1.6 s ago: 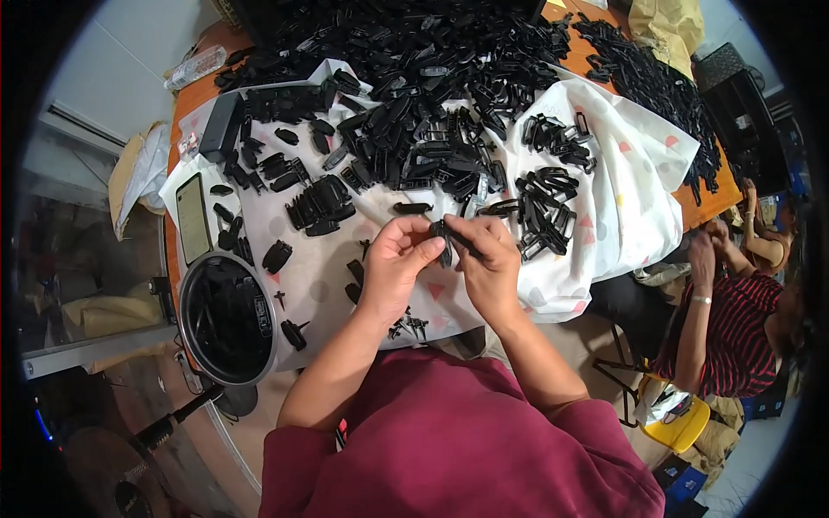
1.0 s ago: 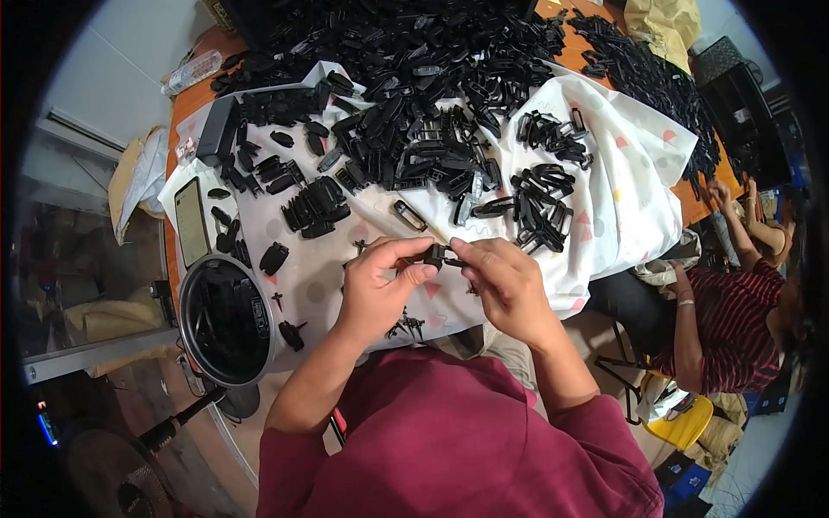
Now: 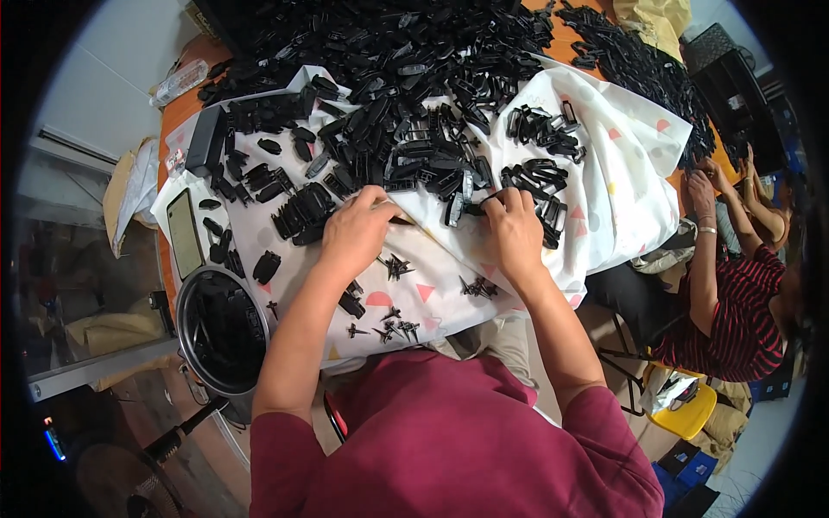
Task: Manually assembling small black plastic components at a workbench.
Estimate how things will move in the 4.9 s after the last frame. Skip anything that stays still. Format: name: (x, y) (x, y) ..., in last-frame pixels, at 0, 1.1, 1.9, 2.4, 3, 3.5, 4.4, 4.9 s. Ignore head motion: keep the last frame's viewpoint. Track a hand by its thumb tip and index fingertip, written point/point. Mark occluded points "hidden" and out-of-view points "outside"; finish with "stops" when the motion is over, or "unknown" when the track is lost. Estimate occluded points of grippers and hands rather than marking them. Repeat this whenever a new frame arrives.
black slotted clip frame: (482, 207) (468, 243) (458, 260) (470, 249) hidden hidden hidden hidden
black plastic clip cover: hidden (446, 249) (441, 258) (458, 242) (450, 237) (442, 232) (425, 258) hidden
black plastic clip cover: hidden (474, 212) (474, 212) (474, 212) (475, 221) (475, 230) (461, 249) (461, 249)
black slotted clip frame: hidden hidden hidden hidden (506, 228) (509, 231) (484, 249) (474, 254)
left hand: (386, 222)/(391, 210) (452, 270)/(455, 231) (444, 268)/(442, 242) (445, 230)/(455, 224) (473, 203)/(475, 198) (479, 245)/(469, 220) (469, 275)/(464, 234) (472, 267)/(469, 232)
right hand: (493, 221)/(491, 208) (480, 244)/(471, 235) (449, 272)/(451, 259) (460, 253)/(463, 241) (496, 229)/(504, 218) (524, 234)/(522, 204) (495, 266)/(495, 239) (484, 271)/(485, 250)

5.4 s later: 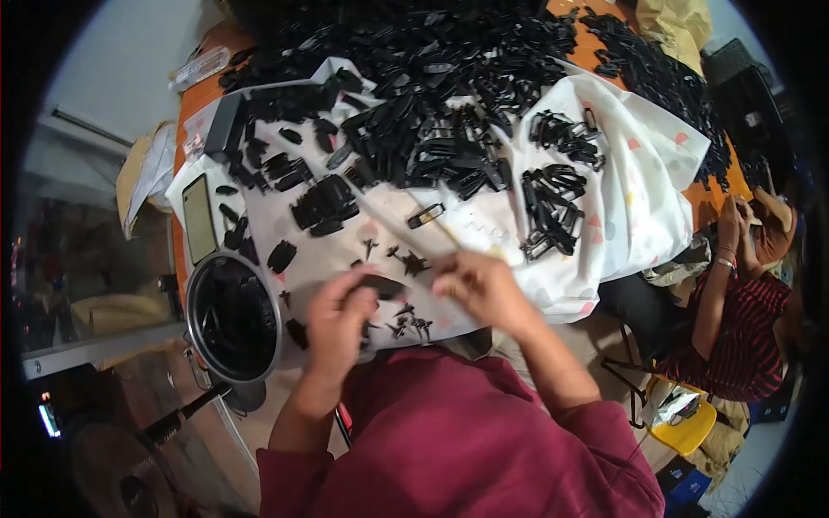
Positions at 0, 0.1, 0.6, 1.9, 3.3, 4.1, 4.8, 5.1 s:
black plastic clip cover: (378, 286) (253, 281) hidden hidden hidden hidden hidden hidden
black slotted clip frame: (425, 215) (425, 215) (438, 234) (471, 267) hidden hidden hidden hidden
black plastic clip cover: (366, 274) (366, 274) (355, 274) (432, 270) hidden hidden hidden hidden
black plastic clip cover: (365, 294) (365, 294) hidden hidden (362, 291) (385, 262) (427, 243) (429, 248)
black slotted clip frame: hidden hidden hidden hidden hidden (529, 243) (448, 245) (453, 248)
left hand: (356, 292)/(354, 271) (265, 287)/(253, 272) (367, 276)/(350, 270) (432, 285)/(430, 251) (370, 294)/(349, 300) (381, 269)/(383, 261) (436, 256)/(430, 230) (429, 260)/(425, 237)
right hand: (443, 282)/(444, 264) (452, 242)/(445, 221) (442, 244)/(440, 224) (477, 281)/(475, 255) (549, 260)/(545, 255) (539, 257)/(536, 245) (454, 254)/(441, 229) (469, 256)/(455, 234)

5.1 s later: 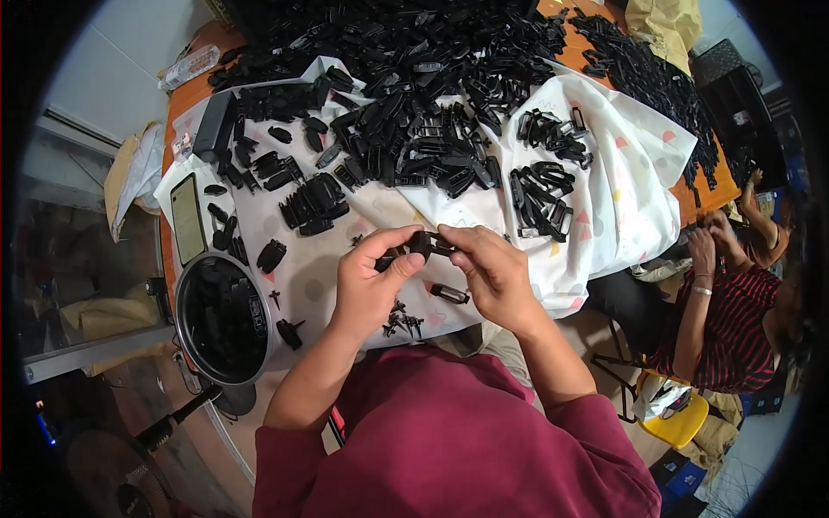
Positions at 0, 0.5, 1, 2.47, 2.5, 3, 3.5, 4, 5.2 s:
black plastic clip cover: (418, 245) (423, 262) (421, 264) (361, 271) (363, 272) hidden hidden hidden hidden
black slotted clip frame: (442, 245) (445, 265) (438, 272) hidden hidden hidden hidden hidden hidden
black slotted clip frame: (449, 294) (449, 294) hidden (414, 251) (415, 252) (437, 248) (437, 265) (440, 279) (432, 288)
black plastic clip cover: hidden hidden hidden (389, 251) (390, 251) (400, 259) (407, 263) (415, 280) (416, 291)
left hand: (418, 257)/(414, 234) (422, 272)/(424, 247) (415, 264)/(417, 252) (390, 262)/(373, 238) (394, 262)/(375, 239) (403, 268)/(389, 228) (409, 279)/(402, 254) (420, 289)/(409, 262) (403, 301)/(394, 279)
right hand: (458, 252)/(443, 230) (467, 276)/(446, 249) (430, 288)/(440, 265) (415, 270)/(414, 259) (415, 269)/(415, 258) (436, 263)/(436, 239) (450, 277)/(442, 255) (461, 289)/(449, 269) (450, 298)/(446, 266)

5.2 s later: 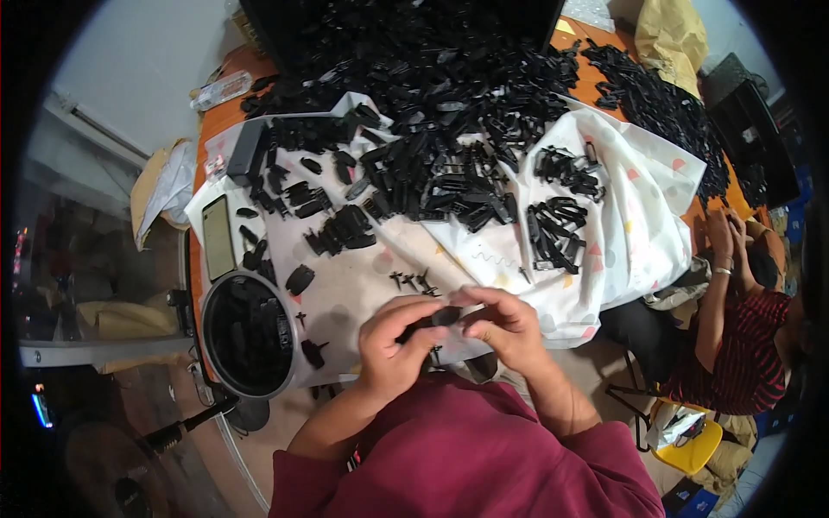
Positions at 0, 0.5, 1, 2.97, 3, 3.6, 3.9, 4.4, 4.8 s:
black plastic clip cover: (302, 281) (302, 281) (353, 272) (463, 301) (465, 301) hidden hidden hidden hidden
black slotted clip frame: hidden (570, 261) (545, 268) (478, 310) (480, 310) hidden hidden hidden hidden
black plastic clip cover: hidden hidden hidden hidden hidden (367, 234) (403, 250) (467, 288) (465, 288)
black slotted clip frame: hidden hidden hidden hidden hidden (537, 275) (532, 279) (484, 293) (491, 287)
left hand: (431, 324)/(424, 304) (298, 292)/(286, 282) (336, 288)/(331, 282) (452, 303)/(464, 289) (453, 303)/(464, 289) (367, 253)/(371, 233) (398, 259)/(397, 240) (457, 295)/(462, 272) (455, 292)/(460, 269)
right hand: (474, 325)/(472, 295) (568, 265)/(574, 249) (550, 279)/(556, 261) (469, 319)/(479, 307) (470, 319)/(476, 305) (555, 286)/(546, 268) (535, 285)/(537, 276) (484, 296)/(491, 280) (482, 299)/(488, 276)

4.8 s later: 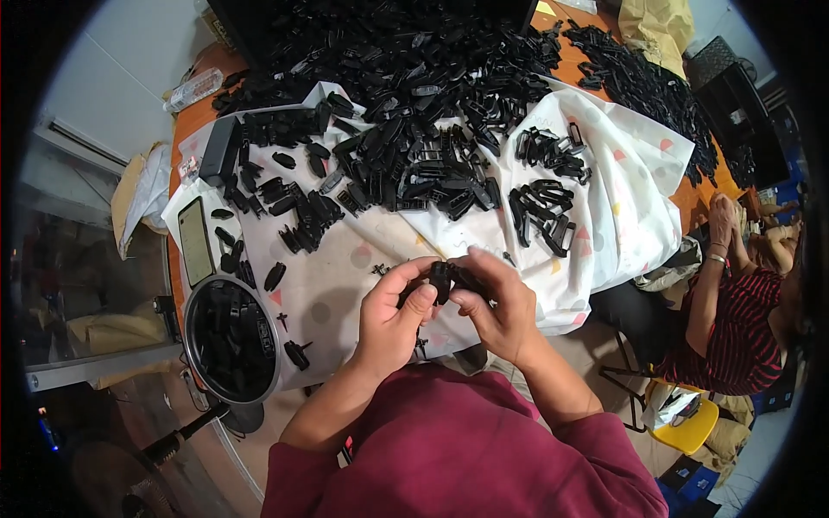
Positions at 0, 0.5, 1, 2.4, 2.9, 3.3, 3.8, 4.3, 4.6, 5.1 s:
black plastic clip cover: (439, 281) (435, 279) (436, 294) (403, 287) hidden hidden hidden hidden hidden hidden
black slotted clip frame: (466, 278) (457, 275) (457, 294) (412, 294) hidden hidden hidden hidden hidden hidden
black plastic clip cover: hidden hidden hidden hidden (324, 208) (414, 248) (431, 274) (438, 280) (439, 290) (439, 293)
black slotted clip frame: hidden hidden hidden hidden (526, 229) (480, 247) (455, 274) (462, 278) (452, 294) (455, 300)
left hand: (428, 286)/(433, 261) (427, 290)/(429, 266) (438, 305)/(435, 279) (369, 268)/(388, 268) (322, 208)/(308, 215) (414, 263)/(399, 239) (433, 294)/(425, 262) (437, 300)/(430, 276) (432, 306)/(434, 286) (424, 290)/(434, 275)
right hand: (458, 292)/(462, 267) (468, 289)/(462, 260) (471, 306)/(466, 279) (448, 294)/(449, 270) (520, 243)/(533, 222) (473, 266)/(477, 228) (469, 289)/(464, 259) (472, 295)/(469, 266) (461, 311)/(454, 283) (445, 309)/(452, 284)

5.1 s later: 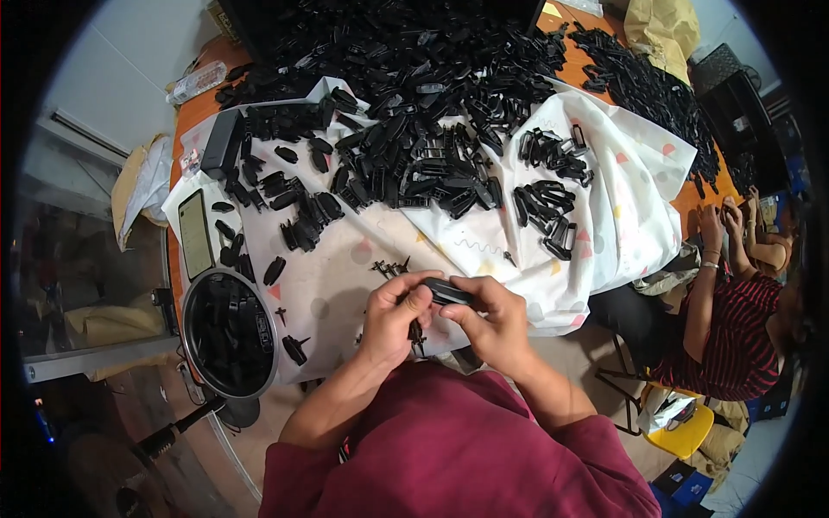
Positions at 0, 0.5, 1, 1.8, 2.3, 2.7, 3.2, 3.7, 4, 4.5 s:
black plastic clip cover: (442, 290) (339, 246) hidden hidden hidden hidden hidden hidden hidden hidden
black slotted clip frame: (457, 298) (345, 250) hidden hidden hidden hidden hidden hidden hidden hidden
black plastic clip cover: hidden hidden hidden (430, 262) (432, 285) (442, 281) (317, 304) hidden hidden hidden
black slotted clip frame: hidden hidden (498, 225) (451, 267) (452, 286) (453, 287) (323, 301) hidden hidden hidden
left hand: (427, 287)/(437, 273) (330, 217)/(333, 223) (335, 217)/(338, 206) (432, 274)/(425, 237) (438, 300)/(430, 273) (444, 295)/(438, 264) (315, 318)/(307, 295) (230, 288)/(200, 275) (285, 240)/(275, 227) (398, 276)/(401, 235)
right hand: (447, 306)/(454, 282) (523, 211)/(533, 210) (495, 239)/(501, 225) (452, 276)/(452, 247) (467, 303)/(462, 278) (460, 302)/(459, 279) (427, 328)/(432, 278) (451, 311)/(447, 286) (487, 260)/(488, 244) (523, 201)/(527, 194)

